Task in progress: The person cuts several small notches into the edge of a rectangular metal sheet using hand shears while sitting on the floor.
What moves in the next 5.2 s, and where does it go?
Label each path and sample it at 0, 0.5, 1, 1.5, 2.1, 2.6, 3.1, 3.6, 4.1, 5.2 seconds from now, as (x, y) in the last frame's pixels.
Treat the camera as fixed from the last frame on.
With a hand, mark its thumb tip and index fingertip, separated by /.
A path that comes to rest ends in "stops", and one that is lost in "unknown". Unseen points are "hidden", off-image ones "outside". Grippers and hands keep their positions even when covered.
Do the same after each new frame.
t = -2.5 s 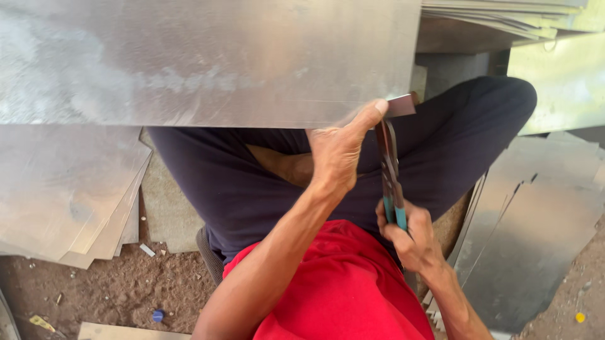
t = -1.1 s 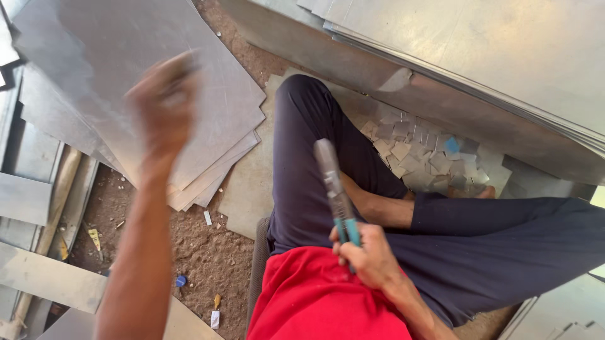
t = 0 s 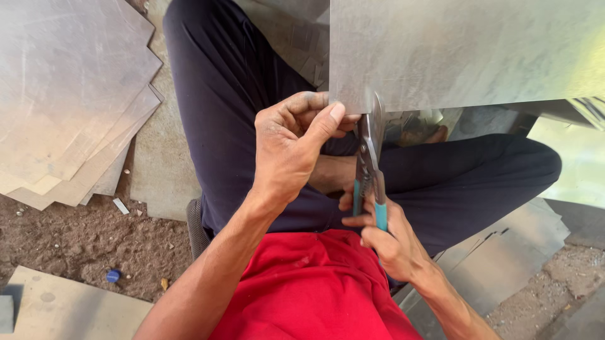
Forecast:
hand shears with teal handles: (372, 162) (366, 157) (373, 173) (415, 190) (417, 185) (435, 211) (387, 196) (360, 157) (356, 157) (420, 179)
rectangular metal sheet: (468, 47) (446, 54) (452, 66) (325, 50) (330, 65) (305, 65) (442, 82) (442, 77) (433, 82) (322, 64)
left hand: (340, 108)/(345, 104) (329, 109)/(334, 104) (341, 36)/(339, 70) (437, 137)/(431, 130) (437, 144)/(433, 132) (482, 140)/(463, 125) (316, 114)/(317, 104) (338, 111)/(337, 102) (347, 47)/(337, 68) (434, 139)/(431, 132)
right hand: (369, 233)/(347, 193) (365, 220)/(349, 195) (382, 227)/(372, 216) (390, 244)/(380, 204) (397, 229)/(387, 221) (407, 247)/(402, 241) (382, 238)/(371, 229) (354, 228)/(338, 187) (352, 211)/(348, 210) (395, 229)/(386, 202)

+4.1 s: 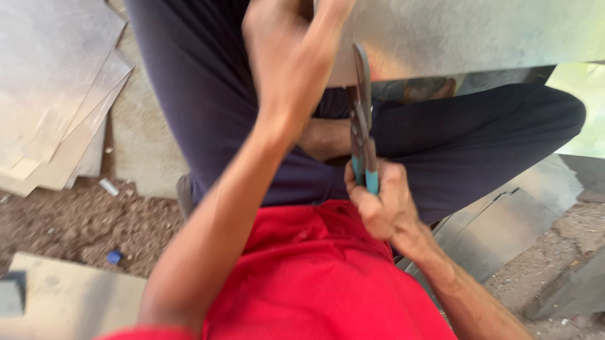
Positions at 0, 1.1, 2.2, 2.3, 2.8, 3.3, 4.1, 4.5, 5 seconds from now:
hand shears with teal handles: (363, 125) (433, 148) (424, 168) (416, 164) (342, 117) (348, 108) (410, 141) (417, 140) (419, 138)
rectangular metal sheet: (454, 33) (353, 16) outside outside outside outside outside outside outside
left hand: outside/(340, 18) (452, 102)/(448, 93) outside (78, 35)/(89, 25) (289, 59)/(295, 47) (291, 49)/(292, 36) (429, 69)/(424, 64) (423, 75)/(419, 69) (425, 68)/(417, 65)
right hand: (358, 185)/(355, 184) (405, 202)/(396, 173) (394, 212)/(388, 204) (390, 211)/(383, 205) (340, 194)/(321, 153) (341, 172)/(338, 170) (384, 203)/(372, 164) (396, 203)/(382, 165) (414, 187)/(414, 179)

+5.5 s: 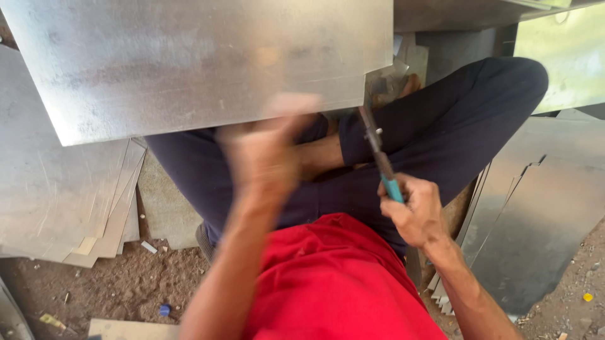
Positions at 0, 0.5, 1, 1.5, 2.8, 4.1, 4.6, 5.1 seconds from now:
hand shears with teal handles: (379, 154) (334, 162) (318, 143) (338, 165) (375, 158) (295, 166) (354, 142) (318, 149)
rectangular metal sheet: (208, 57) (347, 27) (323, 40) (300, 53) (180, 65) (50, 190) stops
left hand: (292, 107)/(287, 98) (255, 114)/(258, 106) (252, 112)/(253, 105) (216, 76)/(239, 116) (356, 80)/(332, 69) outside unknown
right hand: (388, 203)/(387, 200) (348, 222)/(330, 196) (331, 201)/(324, 195) (364, 223)/(350, 205) (387, 204)/(384, 197) (316, 217)/(307, 214) (357, 189)/(349, 177) (341, 191)/(332, 181)

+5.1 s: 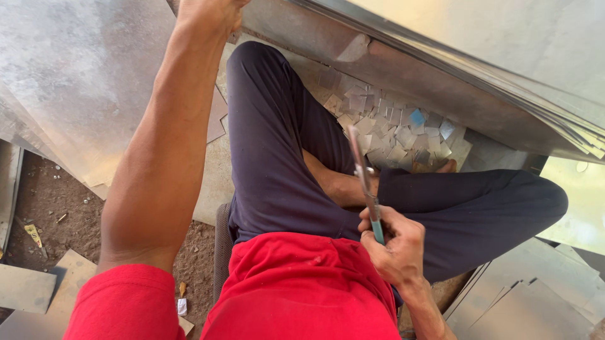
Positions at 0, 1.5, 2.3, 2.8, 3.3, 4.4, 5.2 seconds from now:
hand shears with teal handles: (367, 186) (367, 173) (418, 202) (415, 211) (412, 219) (371, 169) (420, 226)
rectangular metal sheet: hidden (442, 97) (317, 92) (301, 83) (326, 91) (444, 115) (326, 91)
right hand: (370, 229)/(367, 217) (360, 226)/(357, 223) (393, 251)/(388, 224) (400, 252)/(398, 242) (396, 251)/(391, 246) (360, 218)/(357, 215) (391, 265)/(388, 228)

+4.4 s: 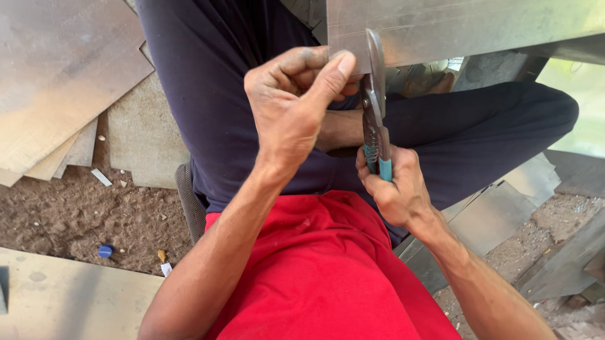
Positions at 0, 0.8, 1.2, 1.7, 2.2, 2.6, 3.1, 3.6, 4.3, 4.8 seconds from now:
hand shears with teal handles: (375, 111) (427, 167) (439, 149) (432, 150) (422, 161) (378, 154) (363, 116) (367, 126) (429, 144) (430, 138)
rectangular metal sheet: (463, 26) (355, 3) (370, 2) outside outside (501, 15) (489, 11) (487, 22) outside (363, 2)
left hand: (345, 56)/(344, 54) (457, 102)/(452, 89) (459, 99)/(453, 86) (477, 83)/(461, 73) (245, 15)/outside (356, 62)/(359, 60) (334, 64)/(336, 52) outside/(316, 9) (445, 87)/(439, 77) (456, 89)/(445, 82)
right hand: (368, 174)/(363, 169) (402, 216)/(393, 174) (412, 203)/(402, 170) (429, 198)/(427, 192) (412, 205)/(404, 203) (377, 213)/(365, 198) (363, 187)/(344, 156) (366, 188)/(363, 184) (406, 200)/(393, 167) (408, 186)/(404, 182)

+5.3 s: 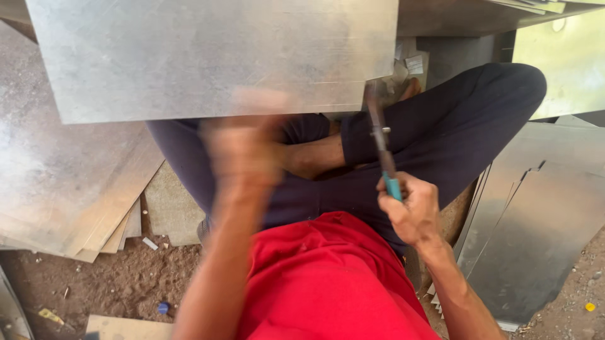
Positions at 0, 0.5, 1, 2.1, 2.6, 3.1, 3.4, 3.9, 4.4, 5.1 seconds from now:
hand shears with teal handles: (382, 144) (334, 156) (313, 139) (387, 145) (387, 142) (391, 154) (371, 163) (136, 216) (316, 150) (322, 158)
rectangular metal sheet: (217, 55) (347, 37) (343, 39) (232, 59) (237, 64) (218, 37) (160, 69) outside outside outside
left hand: (268, 119)/(256, 105) (250, 106)/(253, 98) (257, 104)/(257, 96) (372, 90)/(371, 84) (370, 95)/(369, 90) (349, 88)/(340, 87) (272, 92)/(270, 91) outside outside (240, 101)/(245, 89)
right hand: (385, 198)/(381, 194) (348, 215)/(327, 188) (324, 200)/(312, 181) (375, 203)/(363, 169) (380, 201)/(367, 179) (407, 202)/(408, 194) (373, 218)/(363, 212) (196, 259)/(196, 258) (323, 203)/(314, 198) (331, 227)/(313, 193)

